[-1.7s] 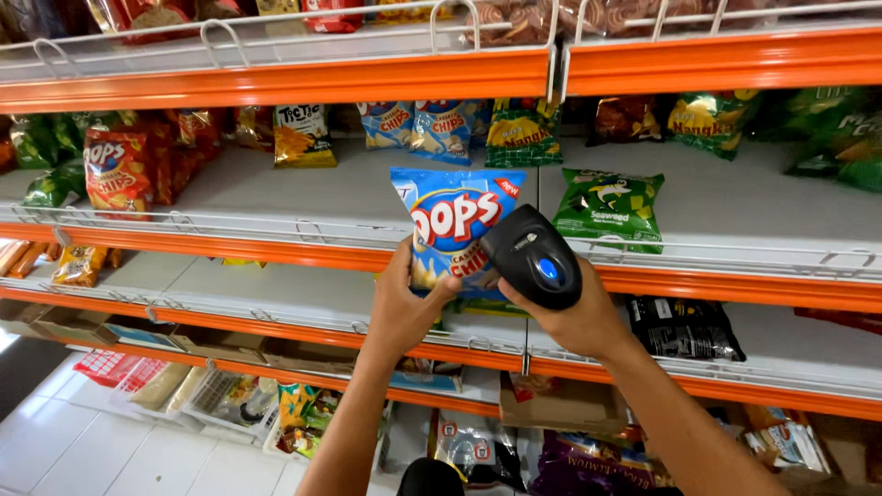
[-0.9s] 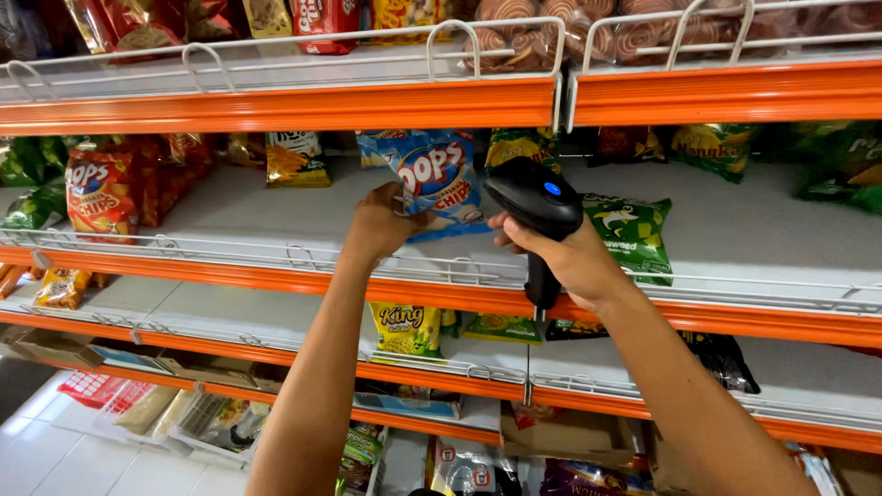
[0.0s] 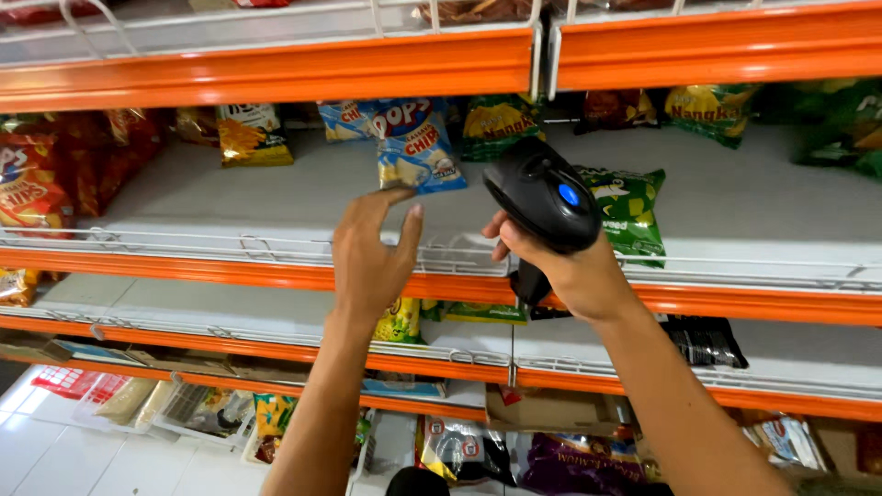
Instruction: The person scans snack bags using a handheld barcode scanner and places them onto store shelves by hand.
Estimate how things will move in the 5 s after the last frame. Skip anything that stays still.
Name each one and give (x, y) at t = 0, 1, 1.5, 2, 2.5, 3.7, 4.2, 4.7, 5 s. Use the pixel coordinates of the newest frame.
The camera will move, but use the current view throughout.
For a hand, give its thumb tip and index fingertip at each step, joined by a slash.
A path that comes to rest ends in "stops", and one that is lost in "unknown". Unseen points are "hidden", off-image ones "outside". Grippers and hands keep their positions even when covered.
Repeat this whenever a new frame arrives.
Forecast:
black handheld barcode scanner: (543, 198) outside outside outside outside outside outside outside outside
blue Oops chips bag: hidden outside outside outside outside outside (594, 491) (569, 489) (570, 492)
left hand: (416, 210)/(408, 191) outside outside outside outside outside outside/(560, 470) outside outside
right hand: (505, 233)/(497, 211) outside outside outside outside outside outside/(650, 471) outside/(621, 485) outside/(634, 481)

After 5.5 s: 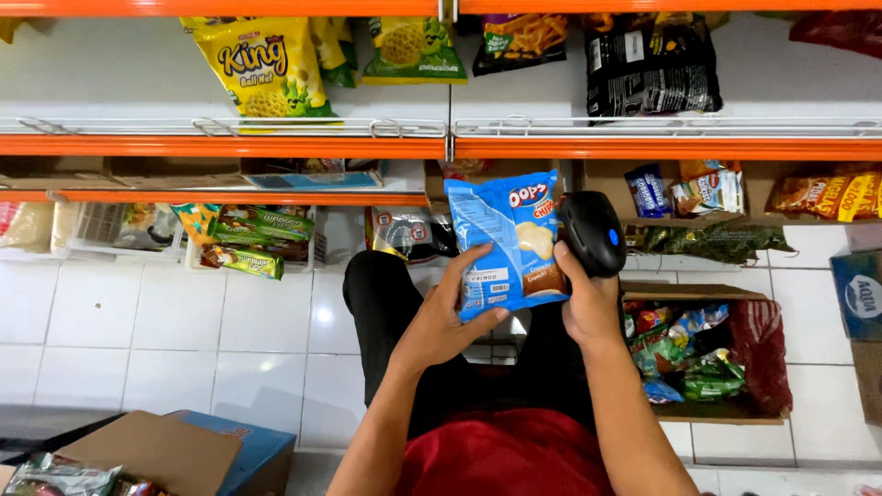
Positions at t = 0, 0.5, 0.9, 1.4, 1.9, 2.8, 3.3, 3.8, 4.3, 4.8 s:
black handheld barcode scanner: (593, 233) (568, 269) (540, 304) (537, 304) (514, 303) (565, 210) (451, 230) (398, 120) outside outside
blue Oops chips bag: (506, 241) (472, 219) (483, 218) (478, 216) (460, 205) (479, 238) (396, 198) (258, 52) outside outside
left hand: (504, 315)/(487, 246) (490, 292)/(461, 226) (491, 295)/(473, 226) (489, 295)/(467, 229) (492, 280)/(451, 220) (479, 309)/(464, 256) (423, 271)/(396, 229) (254, 147)/(253, 106) outside outside
right hand: (555, 250)/(568, 218) (561, 304)/(556, 292) (533, 344)/(539, 303) (529, 345)/(531, 303) (503, 344)/(511, 303) (529, 261)/(539, 218) (444, 283)/(443, 241) (396, 202)/(366, 101) outside outside

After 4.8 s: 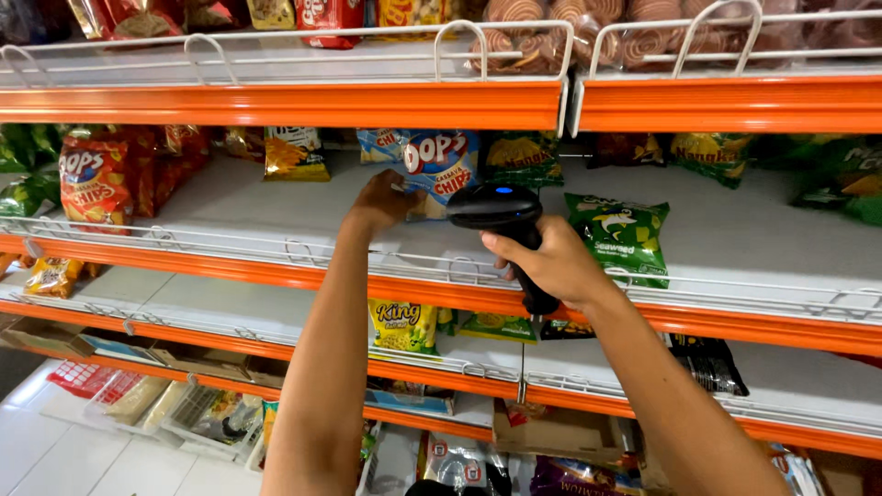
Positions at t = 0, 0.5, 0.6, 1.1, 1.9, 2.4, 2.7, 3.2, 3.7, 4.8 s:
black handheld barcode scanner: (496, 211) (491, 218) (491, 217) (492, 214) (495, 209) (495, 208) (494, 207) (501, 203) (689, 494) outside
left hand: (423, 196)/(399, 184) (421, 193)/(403, 180) (419, 191)/(400, 178) (411, 193)/(382, 169) (418, 175)/(398, 172) (423, 178)/(383, 155) (412, 173)/(362, 138) (412, 199)/(392, 176) (650, 460)/(650, 452) outside
right hand: (489, 241)/(492, 244) (485, 248)/(491, 252) (484, 248)/(493, 255) (485, 242)/(493, 245) (487, 238)/(495, 243) (488, 234)/(494, 238) (486, 234)/(493, 243) (492, 236)/(498, 239) outside/(679, 485) outside

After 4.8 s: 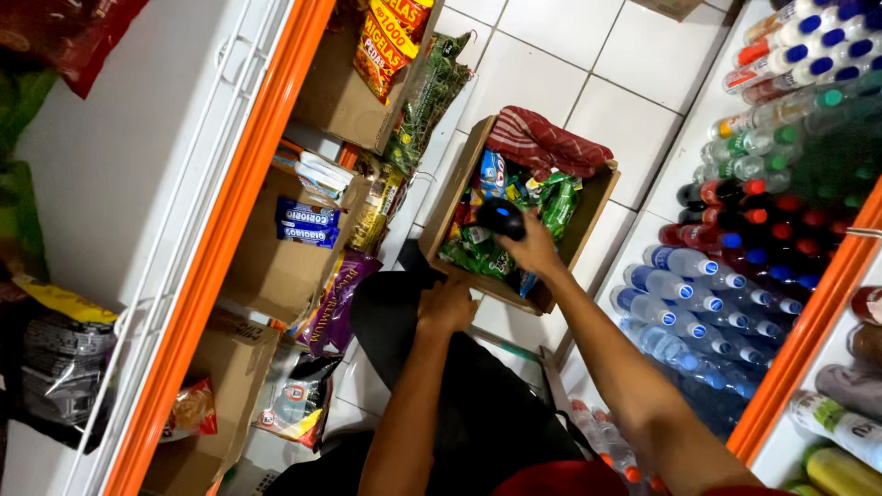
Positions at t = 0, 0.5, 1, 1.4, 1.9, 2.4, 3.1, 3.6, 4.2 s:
black handheld barcode scanner: (500, 219) (494, 207) (490, 210) (556, 226) (561, 266) (476, 318) (467, 373) (412, 485) (416, 380)
blue Oops chips bag: (491, 172) (491, 172) (497, 180) (501, 217) (473, 301) (410, 367) (303, 406) (279, 422) (258, 464)
left hand: (477, 305)/(470, 280) (486, 298)/(475, 294) (475, 304)/(471, 290) (463, 250)/(457, 242) (454, 347)/(438, 301) (432, 474)/(394, 428) (370, 481)/(309, 452) (355, 495)/(283, 486) outside
right hand: (499, 239)/(507, 214) (498, 227)/(491, 198) (495, 230)/(499, 192) (549, 252)/(550, 236) (561, 303)/(514, 265) (468, 367)/(452, 327) (453, 408)/(450, 394) outside/(403, 493) (398, 422)/(397, 392)

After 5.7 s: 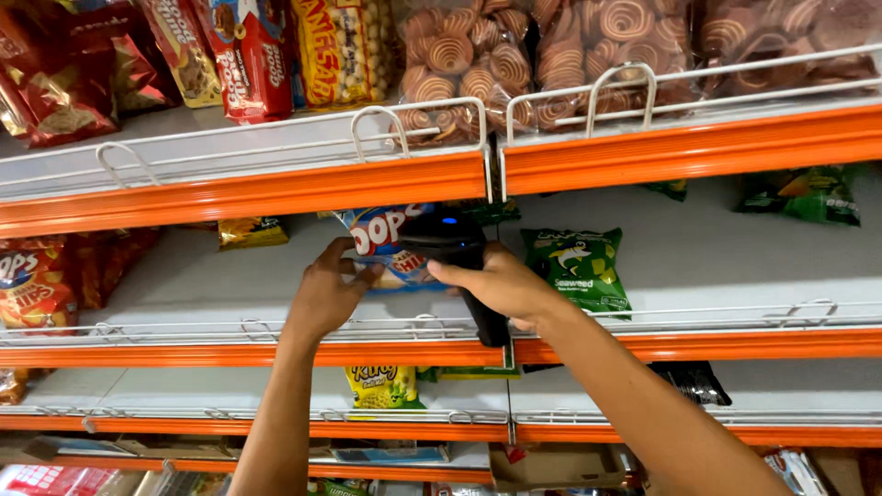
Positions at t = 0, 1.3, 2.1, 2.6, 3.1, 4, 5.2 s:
black handheld barcode scanner: (446, 241) outside outside outside outside outside outside
left hand: (375, 268)/(356, 245) outside outside outside outside outside outside
right hand: (432, 271)/(427, 259) outside outside outside outside outside outside

